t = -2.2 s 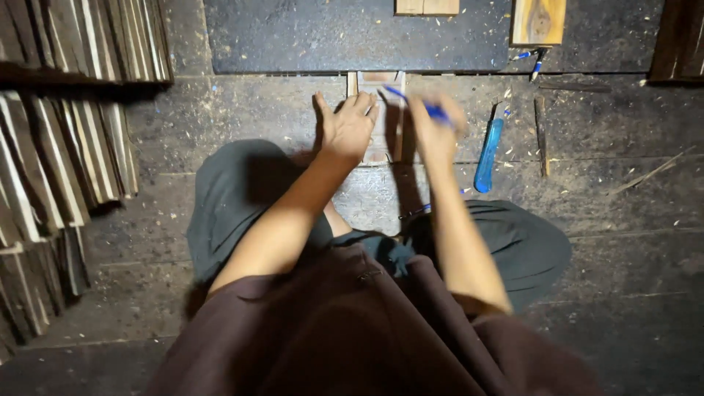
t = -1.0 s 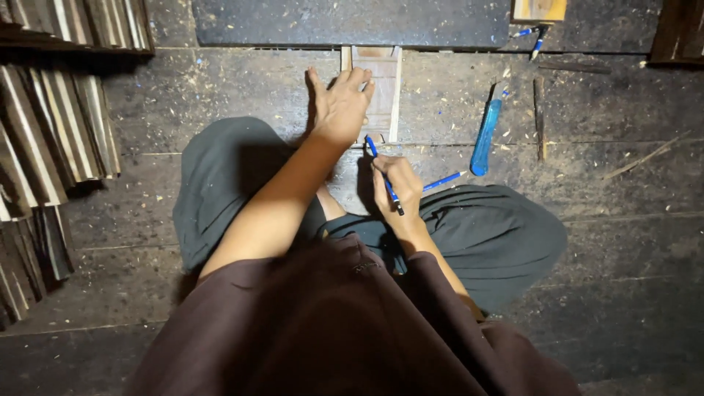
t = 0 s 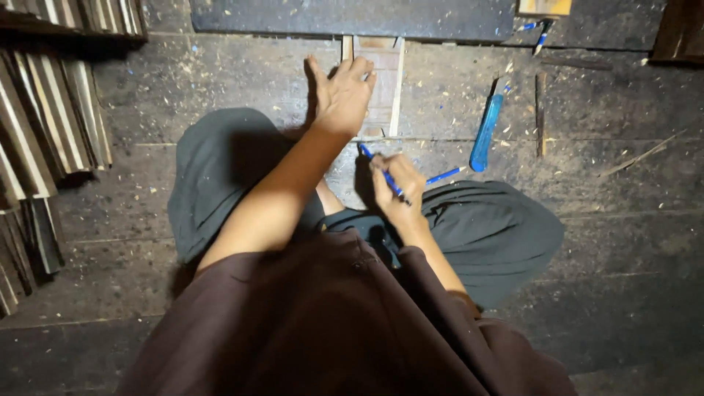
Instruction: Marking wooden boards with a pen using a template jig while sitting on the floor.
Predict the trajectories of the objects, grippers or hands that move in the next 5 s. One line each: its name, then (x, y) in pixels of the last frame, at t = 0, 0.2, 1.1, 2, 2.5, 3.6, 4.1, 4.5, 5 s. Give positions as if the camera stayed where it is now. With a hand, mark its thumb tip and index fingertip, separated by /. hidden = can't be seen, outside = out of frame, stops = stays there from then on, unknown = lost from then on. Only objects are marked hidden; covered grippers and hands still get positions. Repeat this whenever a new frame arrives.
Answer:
blue pen with black end: (386, 175) (388, 171) (346, 82) (372, 200) (412, 139) (432, 139) (432, 145) (435, 139) (544, 56)
thin grey-brown tapered template: (374, 88) (374, 88) (374, 88) (374, 88) (415, 98) (437, 101) stops
brown board with pale edges: (371, 87) (371, 87) (371, 87) (371, 87) (369, 88) (10, 326) hidden hidden hidden
left hand: (354, 95)/(369, 81) (353, 99)/(370, 77) (400, 82)/(385, 78) (418, 73)/(388, 80) (350, 96)/(334, 58) (71, 376)/outside unknown
right hand: (377, 166)/(375, 167) (382, 164)/(380, 161) (348, 173)/(351, 171) (371, 189)/(371, 184) (395, 127)/(424, 108) (415, 121)/(443, 109) (415, 127)/(441, 114) (409, 124)/(442, 110) (509, 19)/(574, 1)

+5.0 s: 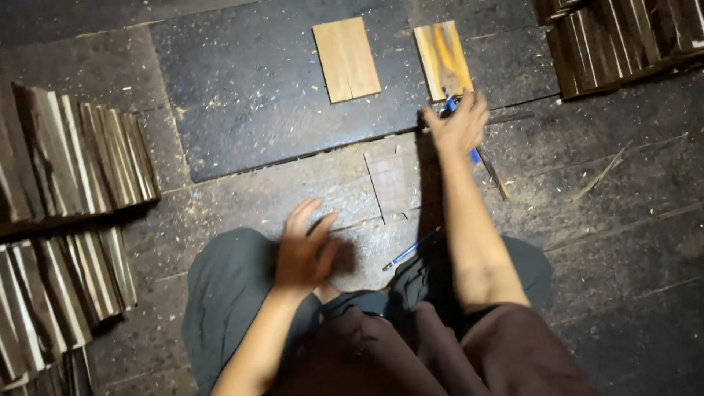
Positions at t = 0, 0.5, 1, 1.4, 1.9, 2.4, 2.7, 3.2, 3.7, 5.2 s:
blue pen with black end: (462, 129) (474, 105) (404, 212) (372, 272) (389, 248) (385, 255) (386, 252) (336, 304) (369, 269) (376, 228)
yellow-streaked board with a knot: (443, 61) (447, 58) (384, 134) (327, 220) (336, 207) (330, 220) (333, 218) (296, 234) (297, 228) (330, 192)
left hand: (336, 239)/(335, 215) (332, 227)/(328, 202) (324, 224)/(318, 204) (297, 218)/(276, 200) (324, 216)/(315, 200) (308, 218)/(323, 205) (328, 227)/(321, 205) (244, 225)/(314, 186) (248, 216)/(317, 187) (305, 210)/(303, 197)
right hand: (425, 111)/(465, 89) (437, 84)/(468, 75) (442, 161)/(395, 163) (384, 225)/(358, 247) (361, 235)/(371, 215) (358, 247)/(360, 224) (359, 244)/(363, 222) (307, 291)/(307, 277) (332, 263)/(345, 231) (343, 215)/(359, 202)

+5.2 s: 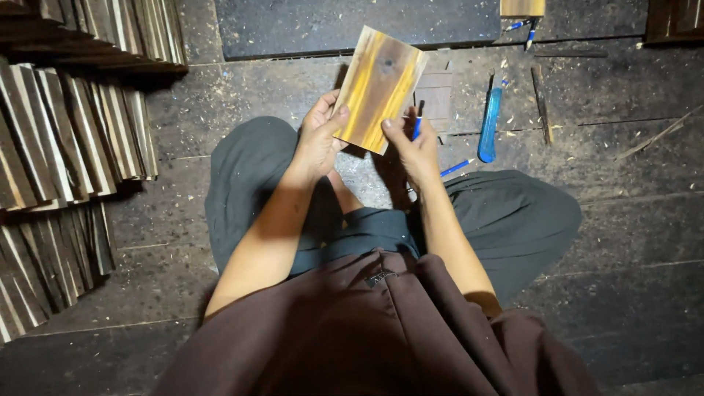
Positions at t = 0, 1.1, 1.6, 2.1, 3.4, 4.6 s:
blue pen with black end: (416, 143) (434, 142) (415, 178) (405, 176) (420, 149) (383, 146)
thin grey-brown tapered template: (435, 97) (435, 97) (435, 97) (435, 97) (435, 97) (361, 97)
yellow-streaked board with a knot: (378, 90) (385, 110) (375, 111) (365, 109) (358, 102) (359, 98)
left hand: (347, 106)/(346, 94) (363, 121)/(350, 90) (345, 115)/(330, 101) (337, 116)/(330, 99) (347, 129)/(346, 95) (343, 119)/(338, 92)
right hand: (385, 121)/(402, 112) (430, 134)/(426, 127) (400, 150)/(401, 159) (392, 147)/(392, 157) (399, 138)/(401, 130) (351, 126)/(377, 106)

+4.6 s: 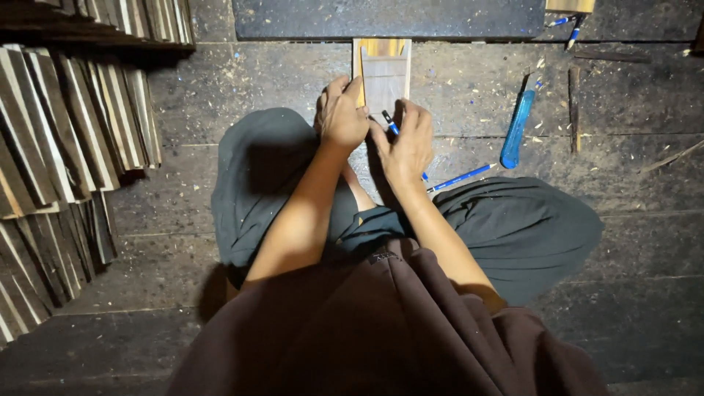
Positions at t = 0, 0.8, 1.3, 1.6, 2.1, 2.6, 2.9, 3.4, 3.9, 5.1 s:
blue pen with black end: (406, 146) (412, 145) (411, 144) (411, 143) (423, 140) (431, 136) (492, 133) (481, 122) (449, 97) (448, 153)
yellow-streaked board with a knot: (381, 87) (381, 86) (380, 86) (381, 86) (395, 85) stops
left hand: (362, 110)/(358, 79) (367, 111)/(360, 78) (369, 113)/(360, 76) (369, 114)/(361, 75) (384, 119)/(374, 78) (376, 132)/(368, 69) (397, 111)/(384, 75) (397, 127)/(397, 89) stops
right hand: (373, 122)/(403, 102) (389, 124)/(402, 106) (384, 126)/(400, 104) (384, 126)/(401, 104) (397, 125)/(415, 104) (405, 121)/(424, 104) (525, 113)/(490, 116) (493, 109)/(480, 111) (442, 86)/(442, 86) (436, 143)/(437, 151)

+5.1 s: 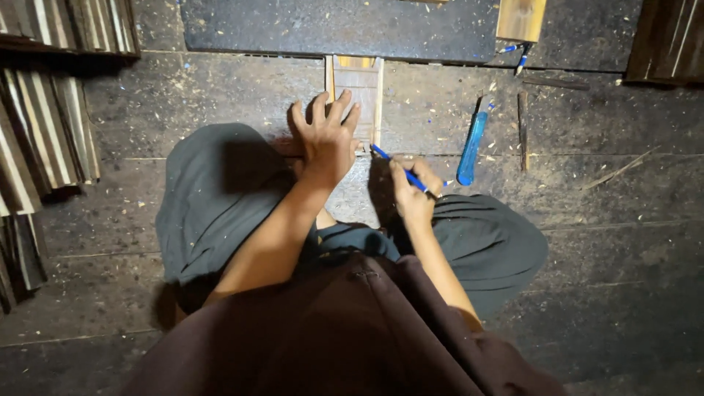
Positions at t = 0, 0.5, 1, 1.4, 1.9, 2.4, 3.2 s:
blue pen with black end: (405, 172) (414, 139) (412, 83) (406, 181) (413, 143) (365, 186) (336, 138)
left hand: (355, 145)/(358, 109) (355, 145)/(359, 111) (356, 143)/(355, 113) (356, 143)/(357, 109) (356, 143)/(357, 108) (337, 95)/(344, 107) (347, 83)/outside
right hand: (394, 162)/(395, 170) (398, 128)/(409, 136) (404, 73)/(399, 85) (395, 169)/(393, 177) (397, 135)/(400, 146) (356, 178)/(353, 171) (337, 141)/(331, 134)

